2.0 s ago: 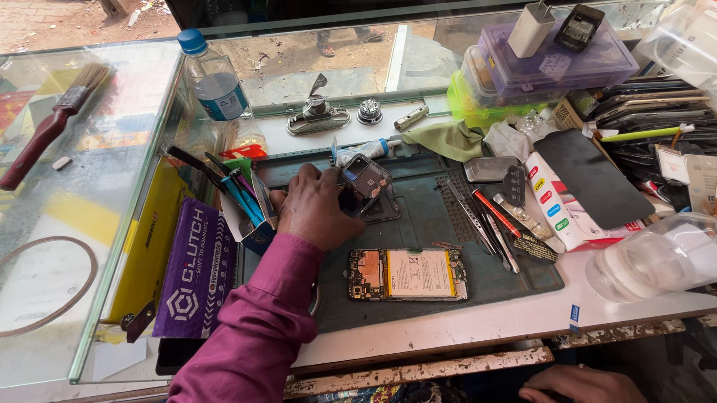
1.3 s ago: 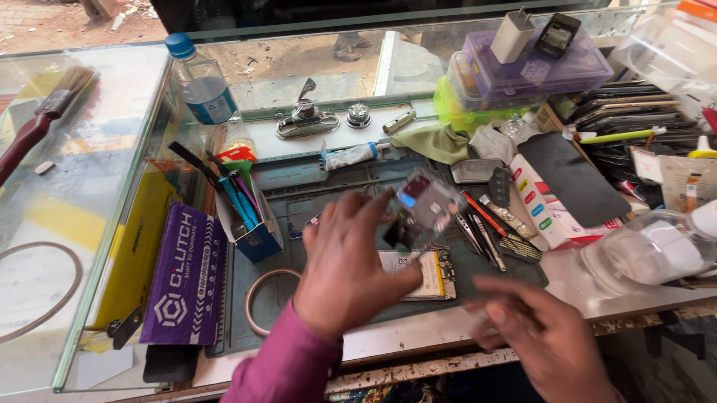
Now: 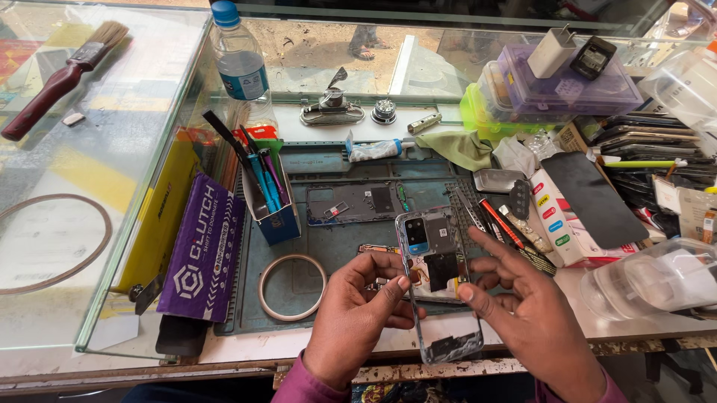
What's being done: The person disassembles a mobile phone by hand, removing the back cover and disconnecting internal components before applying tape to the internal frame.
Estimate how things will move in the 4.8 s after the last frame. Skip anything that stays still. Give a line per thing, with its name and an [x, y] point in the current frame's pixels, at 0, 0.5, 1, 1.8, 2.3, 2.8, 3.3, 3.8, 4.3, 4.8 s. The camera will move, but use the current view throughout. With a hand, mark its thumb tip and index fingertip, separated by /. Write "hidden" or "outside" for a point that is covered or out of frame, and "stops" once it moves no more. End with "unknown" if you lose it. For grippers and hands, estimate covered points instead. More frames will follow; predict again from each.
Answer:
grey phone inner frame with camera cutout: [439, 284] [437, 273] [414, 265] [403, 274] [409, 272] [407, 269] [402, 269] [403, 266] stops
left hand: [402, 280]/[405, 270] [406, 287]/[404, 284] [365, 292]/[356, 264] [374, 321]/[360, 227] [362, 305]/[366, 226] [366, 286]/[369, 218] [358, 291]/[365, 222] stops
right hand: [465, 292]/[472, 234] [430, 335]/[463, 233] [437, 309]/[421, 235] [435, 310]/[402, 253] [440, 305]/[401, 259] [432, 303]/[400, 266] [411, 309]/[393, 284] [409, 309]/[392, 282] stops

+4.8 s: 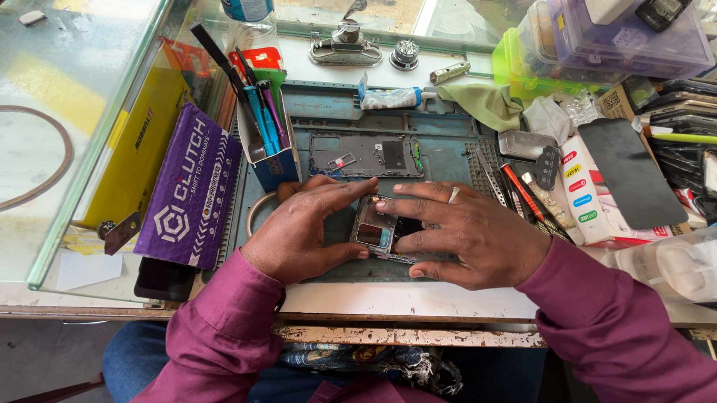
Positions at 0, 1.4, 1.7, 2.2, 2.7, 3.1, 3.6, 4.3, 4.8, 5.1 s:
left hand: [364, 260]/[374, 180] [363, 260]/[372, 179] [362, 262]/[373, 179] [362, 261]/[372, 181] [363, 259]/[368, 181] [360, 263]/[367, 181] [359, 271]/[370, 178] [367, 268]/[372, 180] [382, 265]/[366, 175] [380, 270]/[365, 185]
right hand: [412, 278]/[402, 253] [415, 290]/[397, 253] [407, 295]/[396, 253] [412, 296]/[397, 252] [433, 290]/[412, 244] [448, 288]/[442, 205] [449, 286]/[447, 206] [448, 271]/[442, 197] [398, 167]/[402, 161] [399, 163]/[403, 158]

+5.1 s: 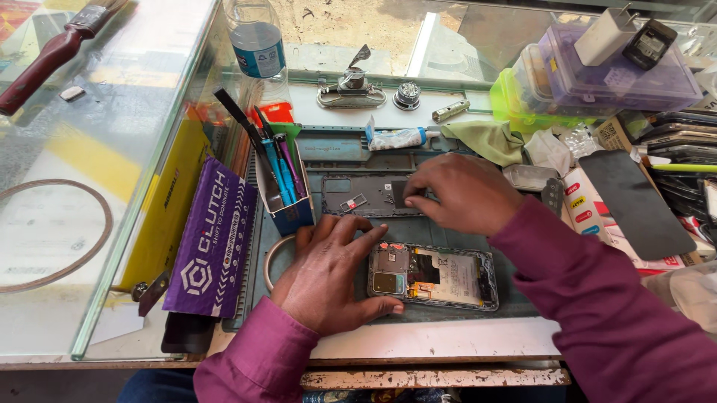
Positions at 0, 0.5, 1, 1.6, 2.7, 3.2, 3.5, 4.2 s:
grey phone inner frame with camera cutout: [432, 276] [435, 277] [435, 276] [434, 275] [435, 279] [438, 282] [440, 283] [433, 338]
left hand: [400, 314]/[381, 228] [407, 307]/[378, 229] [400, 287]/[375, 234] [389, 274]/[373, 237] [397, 311]/[388, 233] [394, 316]/[396, 235] [393, 322]/[398, 249] [381, 372]/[379, 343]
right hand: [412, 205]/[414, 199] [435, 222]/[434, 214] [402, 201]/[401, 192] [390, 195]/[401, 189] [402, 198]/[406, 191] [497, 257]/[494, 250] [506, 293]/[502, 283] [502, 388]/[506, 372]

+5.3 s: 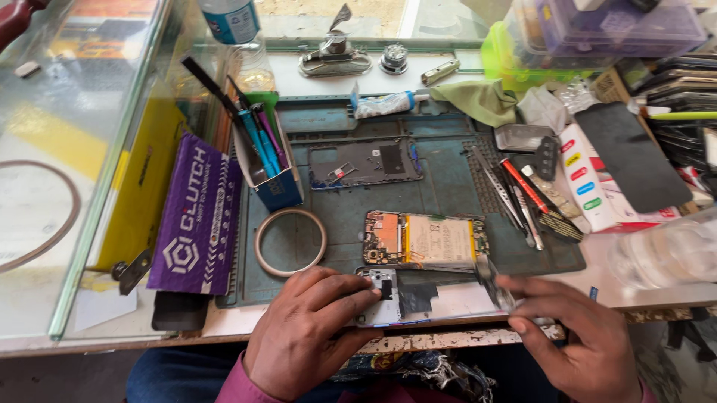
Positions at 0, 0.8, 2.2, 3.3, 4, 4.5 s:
grey phone inner frame with camera cutout: [430, 298] [437, 298] [442, 287] stops
left hand: [376, 339]/[374, 294] [380, 335]/[376, 296] [406, 321]/[403, 286] [407, 327]/[401, 276] [367, 179]/[374, 182] [367, 163]/[368, 169]
right hand: [516, 325]/[519, 319] [523, 280]/[517, 280] [500, 265]/[503, 265] [514, 270]/[516, 271] [527, 273]/[524, 255] [542, 281]/[540, 262]

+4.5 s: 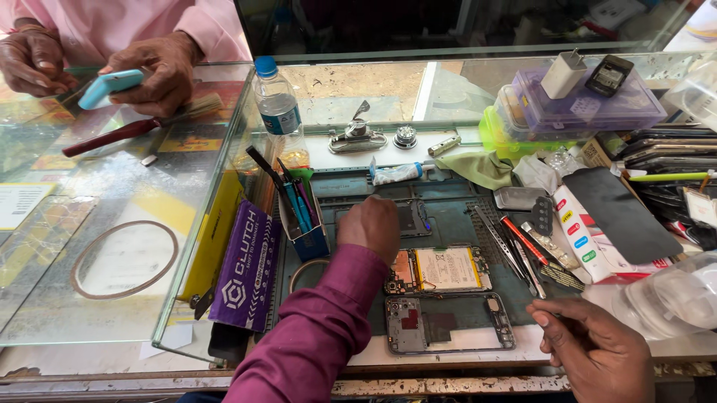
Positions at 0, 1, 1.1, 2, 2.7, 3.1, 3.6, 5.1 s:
left hand: [382, 217]/[383, 222] [385, 234]/[377, 232] [382, 247]/[371, 249] [369, 286]/[368, 290] [365, 281]/[371, 277] [367, 288]/[368, 281] [418, 362]/[410, 340] [409, 352]/[410, 344]
right hand: [544, 322]/[540, 304] [539, 321]/[536, 301] [539, 319]/[537, 299] [531, 316]/[525, 299] [510, 315]/[505, 290] [494, 321]/[484, 301] [488, 325]/[478, 311] [444, 348]/[439, 339]

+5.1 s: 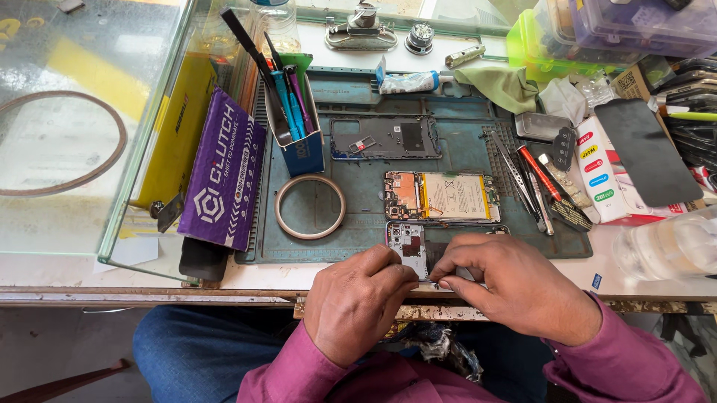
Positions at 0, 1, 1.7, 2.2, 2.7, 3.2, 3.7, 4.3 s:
right hand: [445, 285]/[438, 276] [440, 287]/[444, 275] [443, 287]/[444, 276] [448, 288]/[447, 272] [444, 288]/[444, 267] [447, 287]/[443, 265] [446, 286]/[444, 268] [454, 292]/[452, 267]

